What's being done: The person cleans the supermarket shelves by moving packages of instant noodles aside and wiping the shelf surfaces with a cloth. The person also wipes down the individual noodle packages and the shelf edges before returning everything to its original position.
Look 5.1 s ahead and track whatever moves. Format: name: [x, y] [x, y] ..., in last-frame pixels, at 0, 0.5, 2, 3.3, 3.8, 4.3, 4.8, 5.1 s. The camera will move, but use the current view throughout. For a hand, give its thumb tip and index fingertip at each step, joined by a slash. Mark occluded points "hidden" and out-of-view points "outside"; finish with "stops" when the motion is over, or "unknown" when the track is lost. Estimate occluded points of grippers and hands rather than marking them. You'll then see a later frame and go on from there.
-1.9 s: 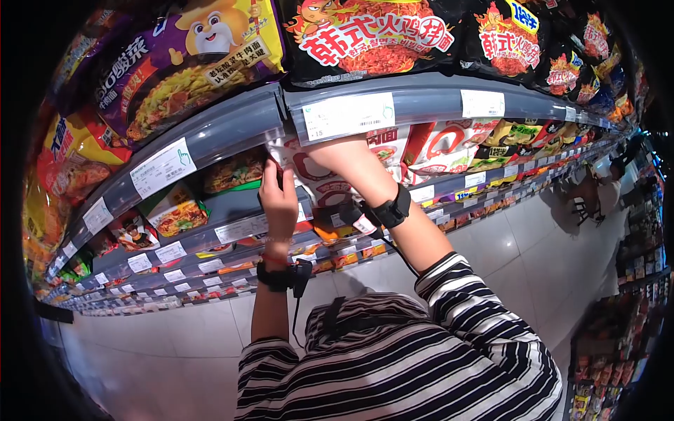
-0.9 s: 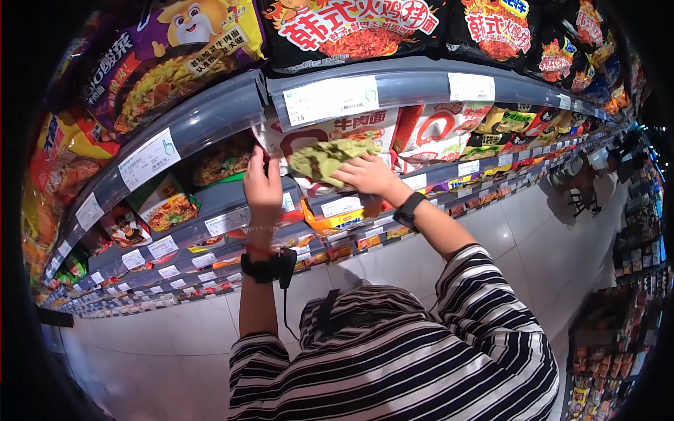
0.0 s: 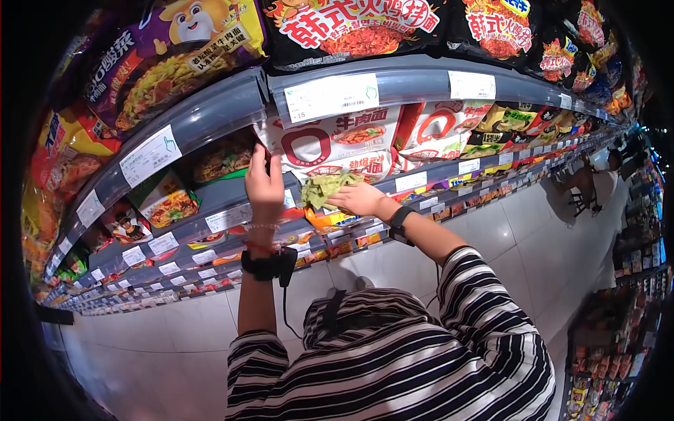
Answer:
green cleaning cloth: [324, 189] [366, 179] [431, 167] [292, 195] [220, 205] [236, 180] [227, 188] [246, 182]
left hand: [274, 156]/[266, 140] [274, 155]/[265, 140] [274, 156]/[264, 142] [242, 208]/[239, 192] [201, 237]/[197, 221] stops
right hand: [340, 207]/[325, 198] [384, 195]/[366, 187] [426, 188]/[419, 173] [301, 217]/[279, 194] [213, 222]/[204, 203] [248, 195]/[226, 168] [214, 210]/[206, 188] [241, 204]/[235, 181]

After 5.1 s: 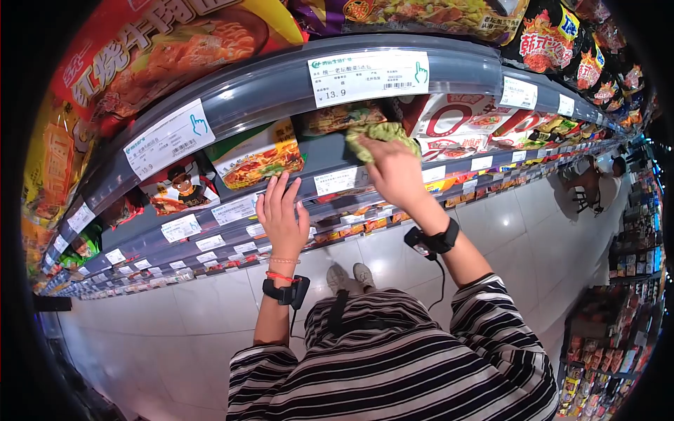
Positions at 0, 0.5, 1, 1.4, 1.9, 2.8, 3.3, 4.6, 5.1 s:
green cleaning cloth: [381, 141] [373, 141] [368, 145] [369, 148] [383, 147] [300, 188] [408, 163] [321, 183] [398, 165]
right hand: [371, 164]/[365, 139] [363, 167]/[355, 146] [365, 173]/[351, 153] [356, 179]/[349, 155] [384, 171]/[365, 148] [321, 220]/[313, 216] [401, 197]/[382, 181] [327, 223]/[327, 219] [391, 199]/[381, 186]

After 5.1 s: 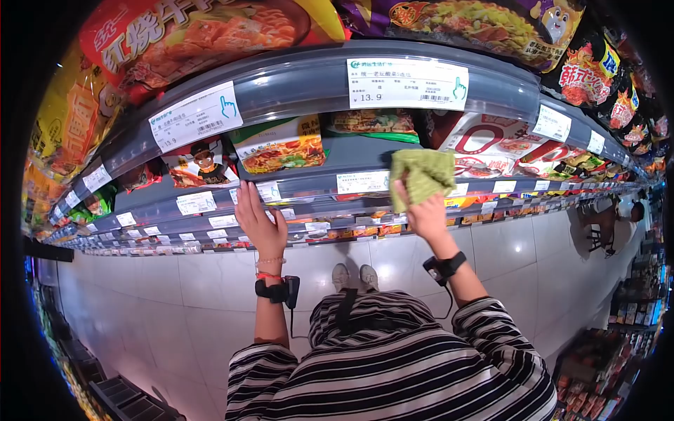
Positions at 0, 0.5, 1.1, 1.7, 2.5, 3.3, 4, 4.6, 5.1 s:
green cleaning cloth: [422, 176] [450, 188] [370, 181] [274, 139] [263, 170] [312, 143] [286, 136] [337, 146] [358, 158]
left hand: [271, 209]/[251, 185] [271, 211]/[251, 183] [256, 217]/[253, 192] [225, 126]/[227, 110] [222, 123]/[226, 114] [222, 120]/[224, 112] [222, 119]/[223, 106] [221, 120]/[220, 106] [212, 127]/[213, 117]
right hand: [409, 208]/[401, 194] [437, 212]/[436, 187] [356, 203]/[362, 165] [264, 147]/[260, 127] [257, 198]/[225, 173] [301, 171]/[285, 138] [267, 157]/[254, 122] [328, 178]/[303, 138] [347, 181]/[334, 146]

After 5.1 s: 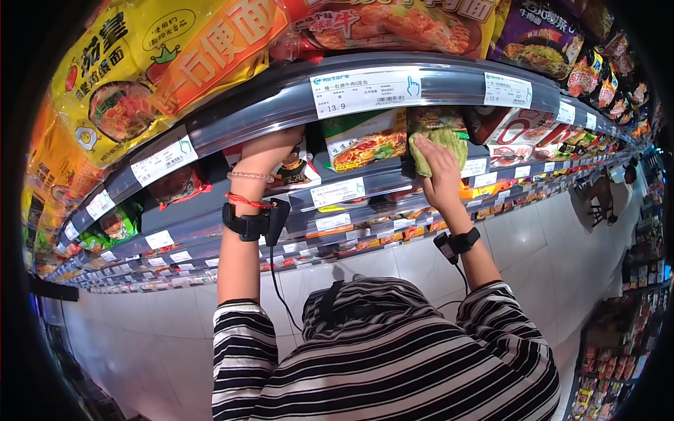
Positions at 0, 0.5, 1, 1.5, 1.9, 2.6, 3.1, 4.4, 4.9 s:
green cleaning cloth: [438, 149] [297, 153] [288, 170] [428, 176] [444, 174] [356, 192] [478, 171] [174, 238] [228, 209]
left hand: [304, 120]/[296, 113] [229, 146]/[227, 138] [236, 142]/[230, 134] [239, 202]/[233, 181] [240, 212]/[232, 190] [235, 211]/[233, 191] [236, 210]/[233, 191] [158, 245]/[147, 228] [154, 243]/[148, 228]
right hand: [427, 171]/[419, 140] [289, 183]/[265, 154] [299, 207]/[261, 185] [427, 193]/[407, 174] [423, 191]/[427, 166] [355, 207]/[332, 199] [466, 190]/[469, 164] [177, 254]/[159, 242] [230, 230]/[210, 206]

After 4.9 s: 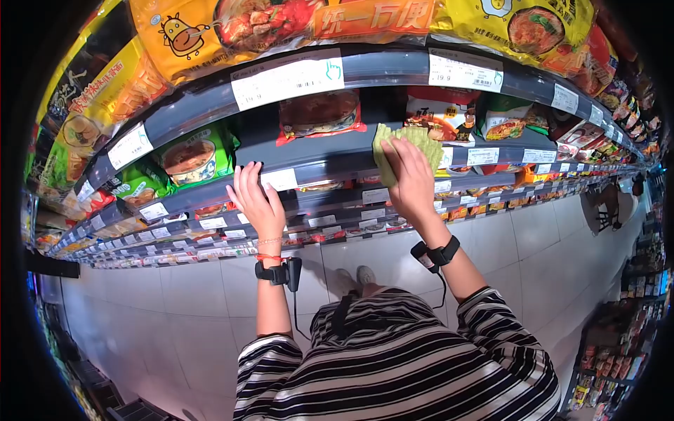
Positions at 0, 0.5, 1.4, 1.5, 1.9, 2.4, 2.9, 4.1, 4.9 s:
green cleaning cloth: [406, 151] [276, 164] [268, 159] [268, 158] [370, 142] [264, 155] [266, 150] [260, 145] hidden
left hand: [266, 185]/[259, 165] [253, 190]/[239, 169] [254, 189]/[237, 169] [255, 189]/[238, 170] [254, 190]/[241, 167] [255, 189]/[238, 171] [256, 191]/[239, 171] [255, 189]/[239, 170] [270, 142]/[256, 116]
right hand: [394, 174]/[387, 143] [263, 189]/[252, 163] [256, 180]/[245, 159] [256, 181]/[247, 161] [361, 164]/[351, 142] [248, 175]/[242, 152] [245, 159]/[245, 142] [250, 159]/[251, 143] [323, 104]/[326, 88]

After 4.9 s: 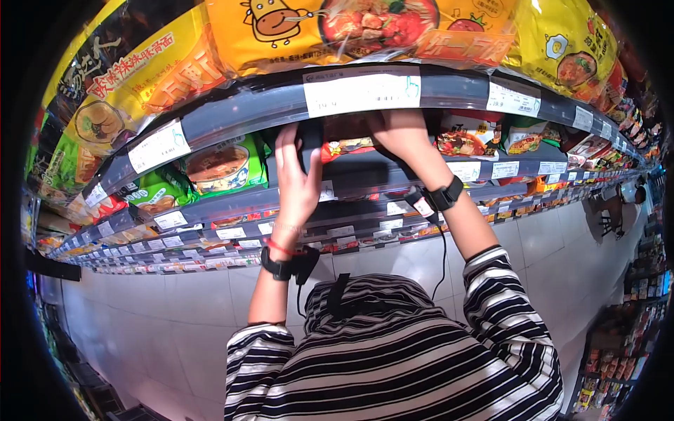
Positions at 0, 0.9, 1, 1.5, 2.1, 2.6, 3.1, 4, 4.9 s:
green cleaning cloth: hidden [339, 143] [348, 141] [405, 123] [407, 120] hidden hidden hidden [373, 148]
red noodle packet: [351, 137] [392, 121] [387, 122] [366, 127] [365, 128] [351, 134] [343, 135] [367, 127] [379, 117]
left hand: [314, 151]/[299, 124] [336, 147]/[330, 124] [336, 144]/[329, 122] [345, 143]/[324, 116] [341, 143]/[324, 117] [343, 142]/[326, 121] [348, 142]/[331, 130] [350, 143]/[333, 129] [339, 147]/[331, 131]
right hand: [366, 116]/[368, 100] [355, 156]/[337, 137] [371, 150]/[354, 129] [398, 116]/[394, 106] [401, 127]/[398, 119] [342, 112]/[343, 99] [329, 110]/[333, 101] [389, 111]/[392, 102] [388, 179]/[363, 156]

